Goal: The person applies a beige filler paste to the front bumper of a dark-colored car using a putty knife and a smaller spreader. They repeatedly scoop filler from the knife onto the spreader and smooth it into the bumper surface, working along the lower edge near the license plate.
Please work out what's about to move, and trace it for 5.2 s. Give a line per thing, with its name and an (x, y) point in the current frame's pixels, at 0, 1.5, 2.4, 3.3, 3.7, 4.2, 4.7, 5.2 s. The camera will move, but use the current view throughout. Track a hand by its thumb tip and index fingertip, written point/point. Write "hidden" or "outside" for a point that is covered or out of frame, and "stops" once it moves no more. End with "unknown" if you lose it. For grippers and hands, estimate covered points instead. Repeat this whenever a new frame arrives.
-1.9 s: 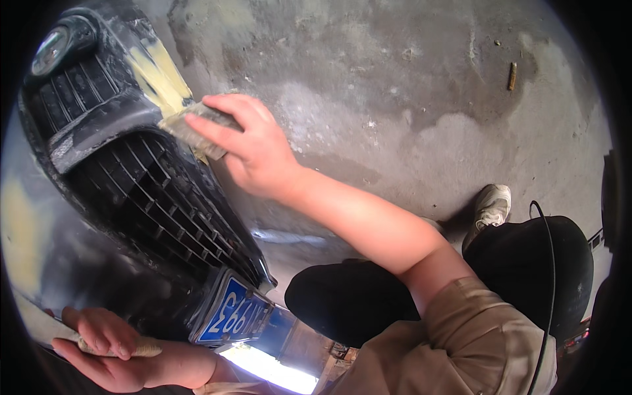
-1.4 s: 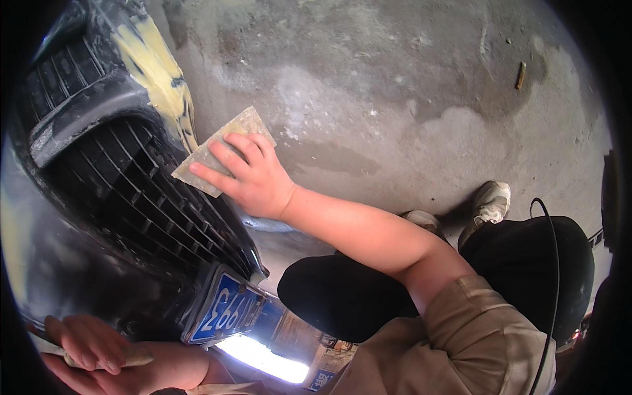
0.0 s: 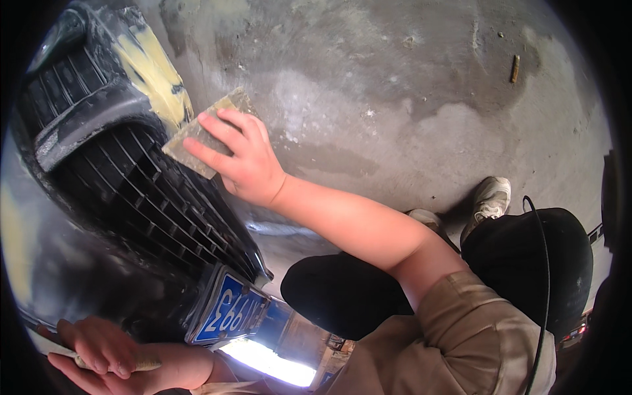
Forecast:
rectangular metal spreader: (209, 135) (220, 125) (213, 103) (218, 96) (234, 76) (194, 74) (193, 118) (153, 12)
wooden-handled putty knife: (59, 349) (69, 357) hidden hidden hidden hidden hidden (58, 351)
left hand: (57, 351)/(81, 344) (66, 351)/(92, 354) unknown
right hand: (223, 160)/(188, 146) (237, 155)/(209, 162) (224, 137)/(199, 140) (237, 119)/(206, 130) (261, 88)/(221, 74) (212, 97)/(192, 67) (222, 122)/(188, 91) (176, 23)/(150, 16)

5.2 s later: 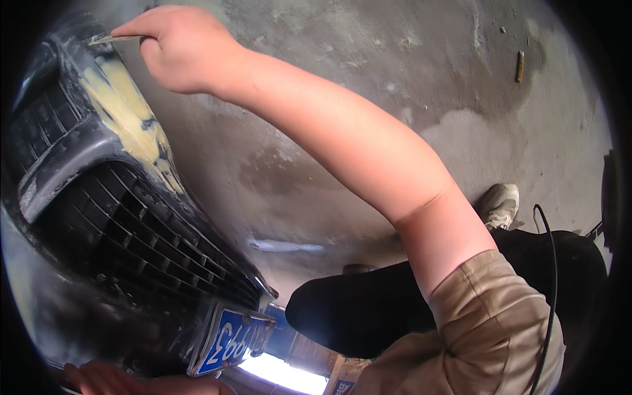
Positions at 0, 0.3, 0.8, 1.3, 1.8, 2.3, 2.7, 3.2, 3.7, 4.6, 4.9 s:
rectangular metal spreader: (120, 39) (106, 68) (160, 107) (212, 187) outside outside (360, 221) hidden hidden hidden hidden
wooden-handled putty knife: hidden hidden hidden (63, 368) (135, 341) hidden hidden outside hidden hidden outside
right hand: (145, 47)/(119, 42) (134, 68)/(104, 67) (173, 126)/(131, 121) (224, 203)/(182, 201) unknown

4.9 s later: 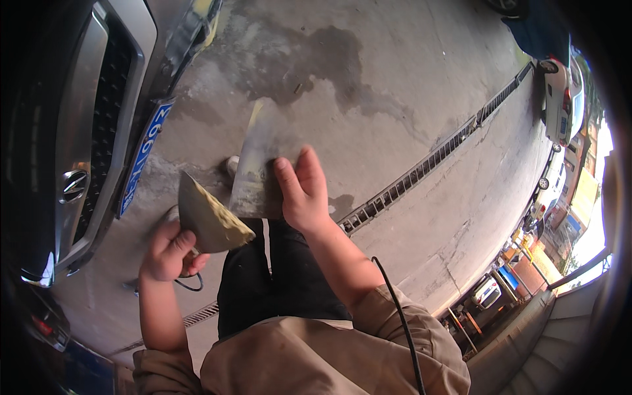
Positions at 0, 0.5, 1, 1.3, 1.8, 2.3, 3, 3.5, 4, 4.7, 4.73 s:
rectangular metal spreader: (263, 166) (257, 227) (244, 210) (244, 211) (254, 228) (311, 204) (323, 391) hidden hidden outside outside
wooden-handled putty knife: (205, 222) (199, 223) (219, 221) (216, 228) (217, 235) (209, 229) outside hidden hidden hidden hidden
left hand: (190, 227)/(205, 231) (181, 228)/(196, 236) (226, 241)/(217, 209) (225, 235)/(214, 205) (208, 235)/(218, 221) (208, 242)/(218, 236) outside outside outside unknown
right hand: (274, 163)/(273, 145) (265, 247)/(245, 228) (258, 197)/(245, 183) (256, 201)/(243, 185) (267, 210)/(250, 194) (328, 211)/(326, 174) (353, 374)/outside unknown

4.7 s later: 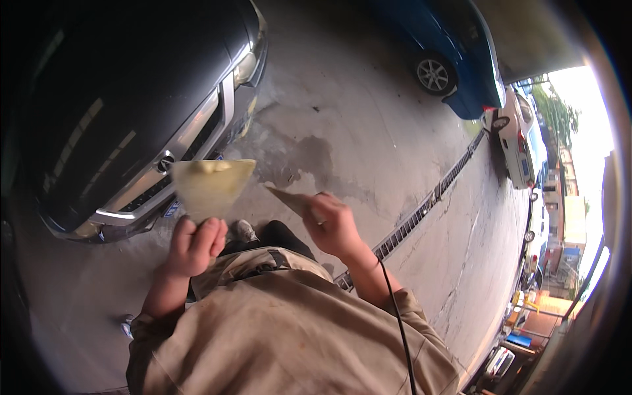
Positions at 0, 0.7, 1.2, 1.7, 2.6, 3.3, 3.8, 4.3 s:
rectangular metal spreader: (292, 201) (297, 290) (278, 366) outside outside outside outside hidden
wooden-handled putty knife: (209, 192) (256, 306) (255, 363) outside outside outside outside outside
left hand: (208, 217)/(212, 239) (262, 324)/(267, 332) (263, 373)/(266, 377) outside outside outside outside outside
right hand: (308, 213)/(299, 200) (301, 288)/(306, 289) (283, 365)/(293, 360) outside outside outside outside unknown

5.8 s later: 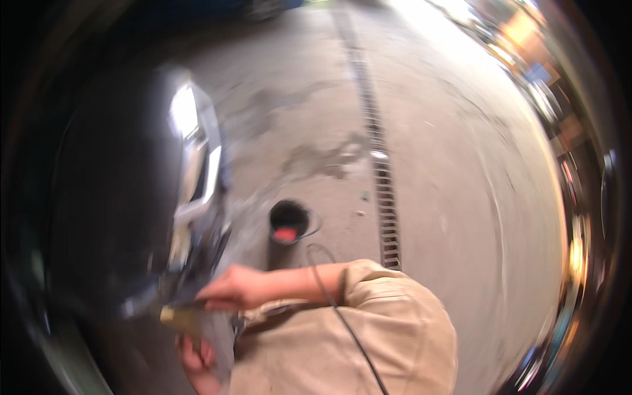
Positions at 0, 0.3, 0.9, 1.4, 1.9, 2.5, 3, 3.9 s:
rectangular metal spreader: (186, 303) (180, 268) (156, 300) (196, 310) (161, 331) (175, 330) (186, 342) (266, 308)
wooden-handled putty knife: (185, 321) (177, 276) (175, 290) (161, 292) (169, 324) (162, 316) (177, 331) (148, 319)
left hand: (182, 333)/(198, 332) (185, 289)/(199, 296) (182, 288)/(188, 300) (154, 300)/(166, 307) (162, 332)/(169, 343) (169, 333)/(173, 338) (186, 347)/(187, 349) (156, 332)/(161, 323)
right hand: (212, 306)/(200, 297) (194, 276)/(193, 270) (182, 315)/(166, 303) (204, 318)/(202, 311) (179, 343)/(157, 332) (192, 339)/(172, 332) (200, 355)/(175, 346) (272, 299)/(268, 296)

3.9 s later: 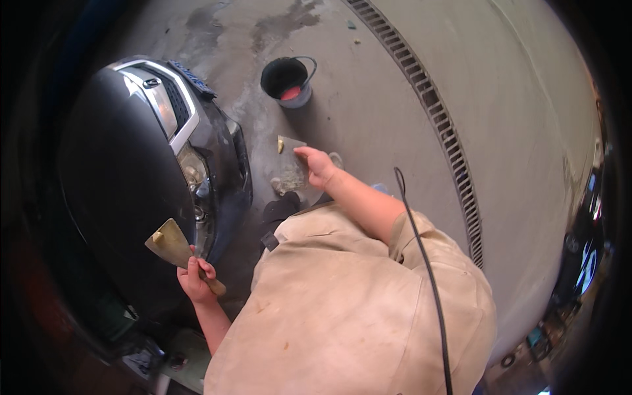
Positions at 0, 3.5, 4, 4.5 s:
rectangular metal spreader: (293, 163) (244, 131) (240, 116) (236, 99)
right hand: (294, 149)/(289, 149) (234, 141)/(235, 142) (236, 136)/(236, 139) (236, 97)/(234, 95)

